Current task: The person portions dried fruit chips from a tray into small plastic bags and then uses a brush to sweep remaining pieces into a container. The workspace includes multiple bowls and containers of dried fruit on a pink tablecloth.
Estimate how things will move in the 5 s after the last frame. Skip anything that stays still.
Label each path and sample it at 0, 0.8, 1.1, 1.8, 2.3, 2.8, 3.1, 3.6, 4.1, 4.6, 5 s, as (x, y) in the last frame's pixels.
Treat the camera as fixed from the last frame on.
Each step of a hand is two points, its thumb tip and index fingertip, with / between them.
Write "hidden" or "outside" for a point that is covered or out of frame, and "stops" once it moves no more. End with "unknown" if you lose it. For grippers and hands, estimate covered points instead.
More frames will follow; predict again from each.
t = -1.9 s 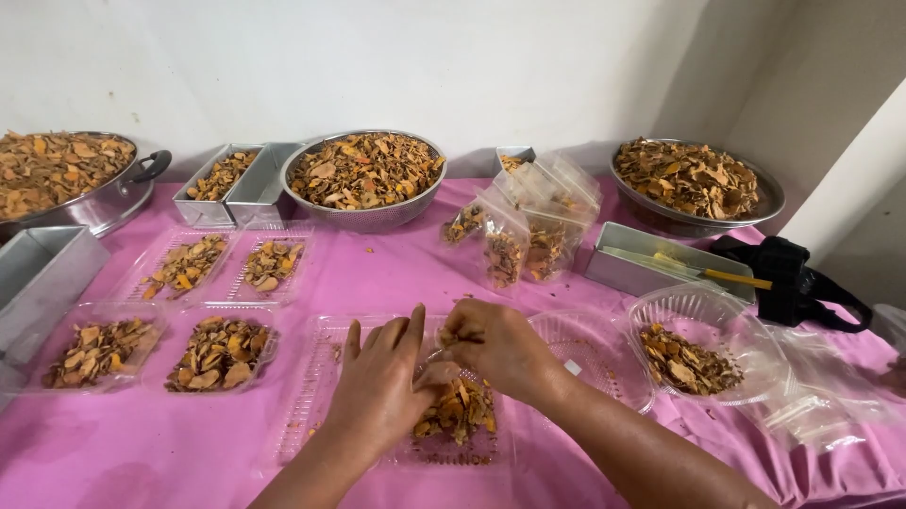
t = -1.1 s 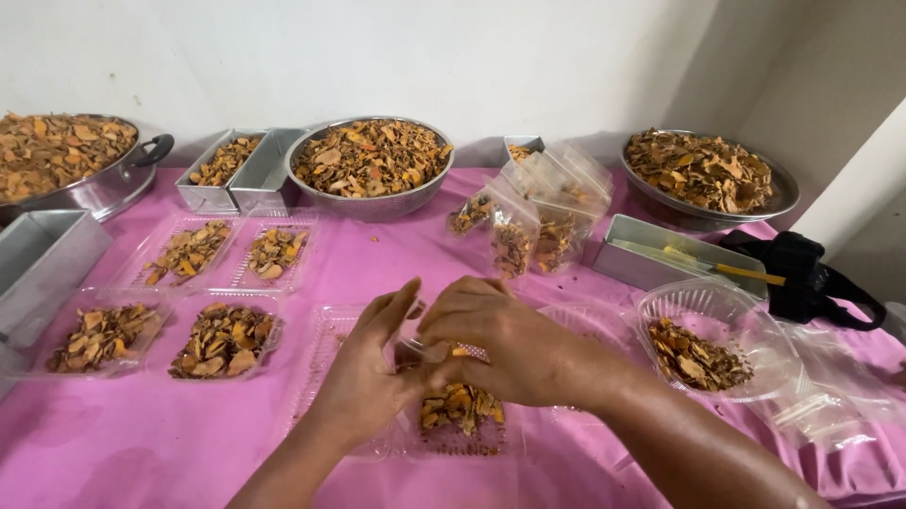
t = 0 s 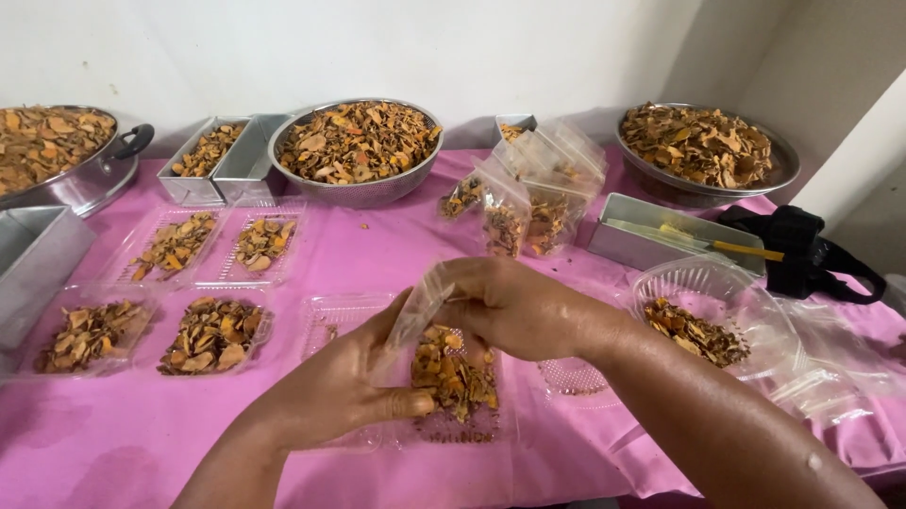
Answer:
small clear plastic zip bag: (405, 339) (396, 389) (410, 367) (372, 341) (380, 344) (391, 341) (411, 343) (402, 332) (358, 320) (367, 338) (398, 331)
left hand: (436, 402)/(435, 288) (434, 403)/(446, 366) (448, 409)/(443, 339) (366, 382)/(348, 308) (377, 389)/(355, 315) (390, 382)/(363, 304) (403, 380)/(390, 304) (417, 374)/(386, 290) (385, 369)/(347, 271) (368, 377)/(349, 301) (399, 364)/(381, 289)
right hand: (439, 316)/(419, 325) (427, 383)/(404, 395) (432, 383)/(422, 392) (444, 397)/(427, 387) (438, 358)/(422, 356) (432, 312)/(422, 317) (433, 329)/(424, 342) (449, 288)/(443, 286) (444, 398)/(429, 405) (428, 327)/(419, 317) (413, 321)/(410, 312)

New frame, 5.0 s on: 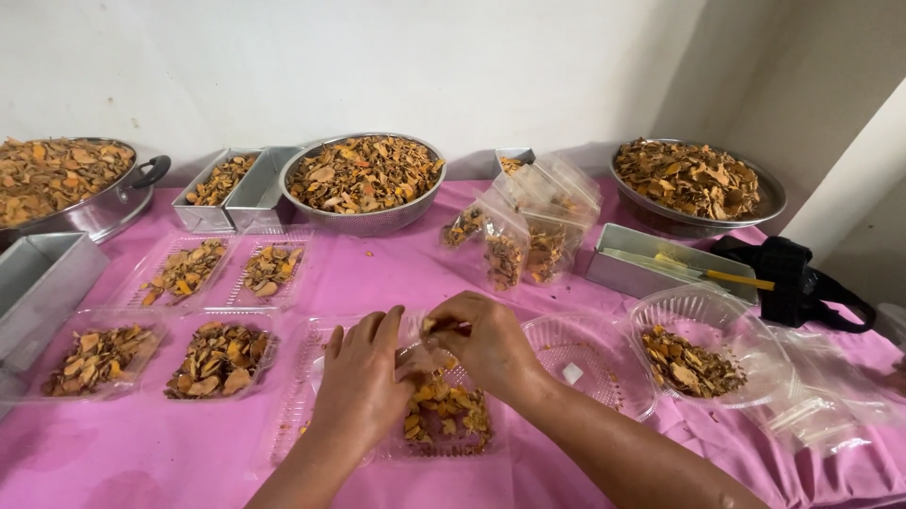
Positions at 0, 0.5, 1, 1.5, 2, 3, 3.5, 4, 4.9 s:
small clear plastic zip bag: (413, 348) (418, 348) (423, 348) (374, 354) (385, 356) (411, 347) (420, 342) (431, 342) (418, 355)
left hand: (414, 381)/(398, 308) (441, 376)/(401, 301) (417, 378)/(419, 308) (381, 394)/(351, 313) (385, 401)/(360, 318) (428, 386)/(392, 307) (424, 385)/(398, 298) (432, 379)/(406, 303) (453, 378)/(410, 290)
right hand: (429, 338)/(426, 329) (429, 331)/(417, 334) (413, 386)/(441, 392) (426, 416)/(409, 351) (423, 357)/(419, 352) (437, 355)/(425, 344) (438, 344)/(431, 333) (440, 340)/(426, 336) (433, 377)/(420, 372)

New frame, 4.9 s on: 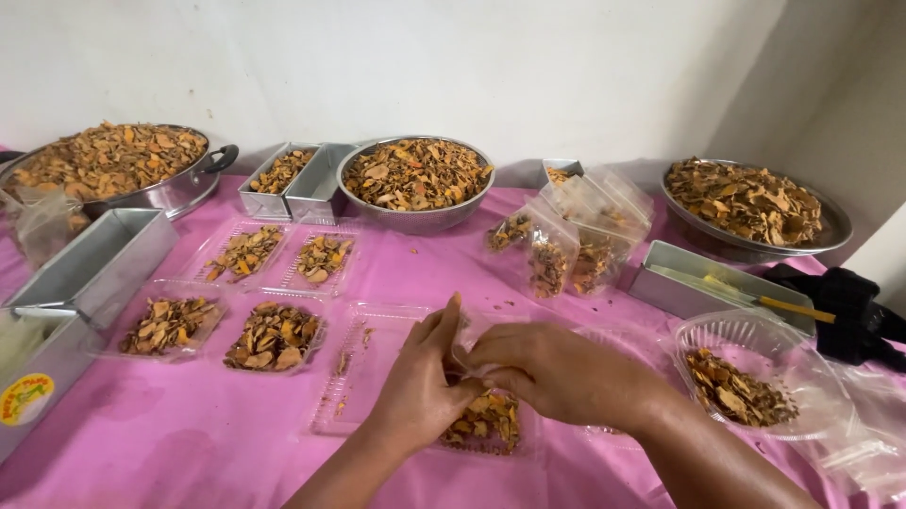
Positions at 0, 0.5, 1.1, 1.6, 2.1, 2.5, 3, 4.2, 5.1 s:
small clear plastic zip bag: (462, 356) (467, 363) (401, 347) (423, 347) (454, 348) (456, 346) (459, 342) (354, 326) (323, 342)
clear hinged plastic tray: (432, 378) (432, 378) (432, 378) (432, 378) (432, 378) (432, 378) (432, 378) (432, 378) (468, 363)
left hand: (493, 383)/(456, 292) (476, 388)/(476, 307) (403, 376)/(377, 303) (417, 374)/(400, 315) (458, 377)/(436, 310) (488, 369)/(449, 293) (482, 367)/(469, 292) (373, 349)/(334, 281) (346, 370)/(306, 295)
right hand: (478, 379)/(464, 373) (463, 403)/(491, 410) (475, 434)/(439, 403) (474, 376)/(454, 372) (477, 334)/(457, 310) (476, 315)/(463, 308) (467, 353)/(446, 358) (462, 348)/(453, 345) (383, 363)/(375, 369)

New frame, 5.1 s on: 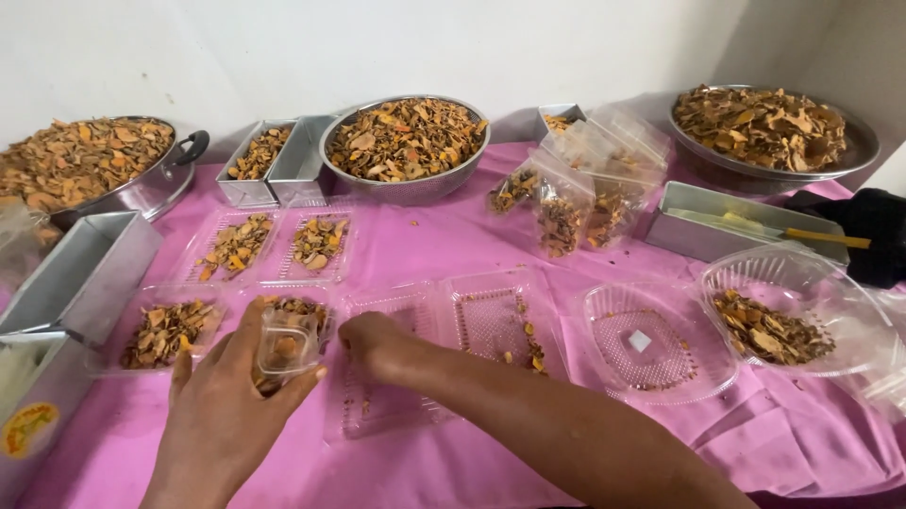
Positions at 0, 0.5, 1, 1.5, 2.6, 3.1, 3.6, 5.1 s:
small clear plastic zip bag: (285, 349) (359, 338) (415, 312) (290, 344) (378, 345) (383, 331) (405, 336) (416, 318)
clear hinged plastic tray: (446, 352) (394, 375) stops
left hand: (314, 376)/(260, 299) (380, 369)/(333, 293) (454, 334)/(401, 262) (311, 353)/(293, 258) (412, 356)/(400, 268) (417, 361)/(383, 272) (412, 363)/(388, 288) (448, 338)/(408, 274)
right hand: (363, 356)/(355, 363) (393, 308)/(391, 300) (437, 289)/(417, 279) (384, 351)/(365, 358) (466, 326)/(449, 322) (512, 379)/(441, 384) (460, 364)/(449, 346) (427, 310)/(431, 324)

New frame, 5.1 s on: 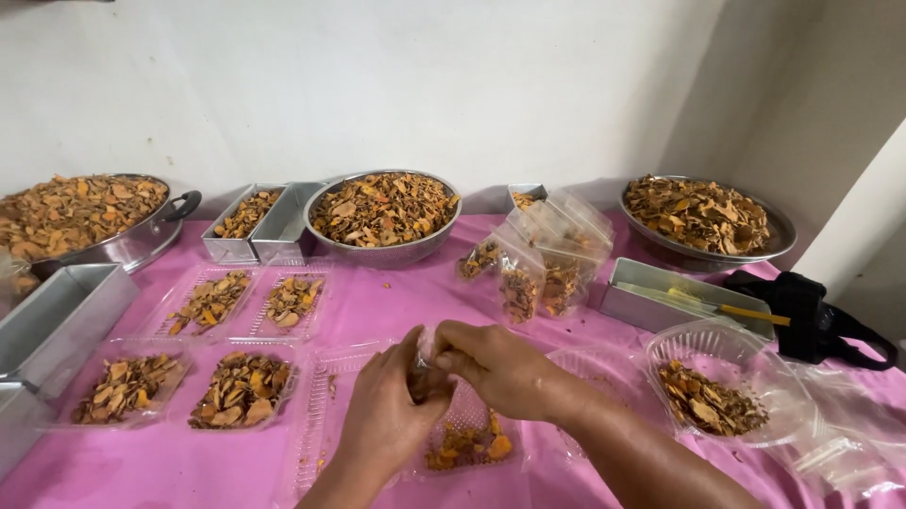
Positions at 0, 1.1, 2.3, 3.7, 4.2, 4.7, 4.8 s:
small clear plastic zip bag: (426, 366) (425, 340) (458, 353) (473, 356) (475, 356) (478, 367) (474, 354)
left hand: (454, 386)/(418, 326) (432, 368)/(412, 306) (472, 374)/(445, 302) (496, 371)/(438, 285) (497, 381)/(468, 307) (504, 386)/(478, 319) (509, 382)/(469, 310)
right hand: (439, 358)/(442, 371) (524, 438)/(516, 394) (502, 479)/(486, 458) (494, 353)/(482, 318) (478, 375)/(474, 374) (490, 380)/(474, 391) (484, 368)/(473, 378)

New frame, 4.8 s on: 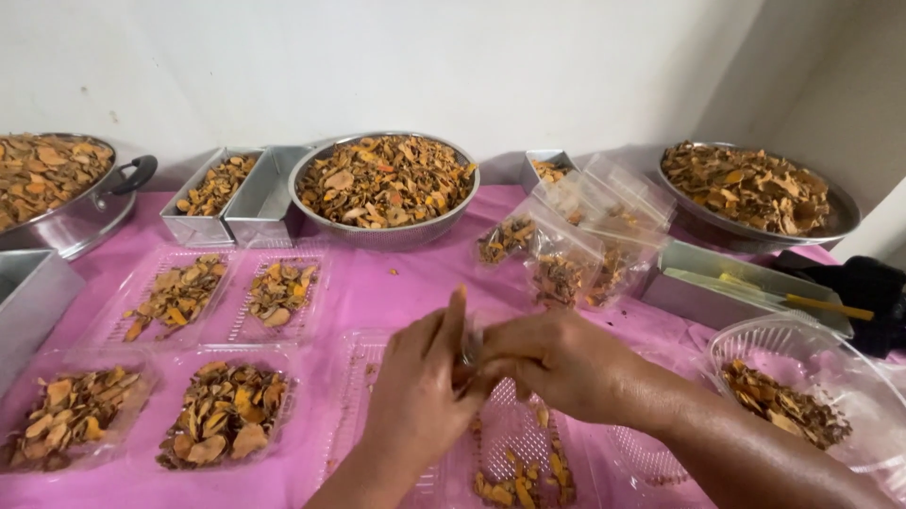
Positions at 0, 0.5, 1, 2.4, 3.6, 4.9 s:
small clear plastic zip bag: (470, 349) (443, 334) (444, 335) (451, 341) (455, 339) (467, 348)
left hand: (508, 376)/(464, 297) (468, 358)/(417, 272) (465, 358)/(413, 274) (474, 367)/(414, 270) (490, 369)/(438, 280) (500, 376)/(454, 293)
right hand: (483, 368)/(471, 379) (559, 460)/(502, 419) (516, 485)/(462, 447) (532, 490)/(470, 506) (547, 496)/(498, 507) (485, 332)/(464, 320)

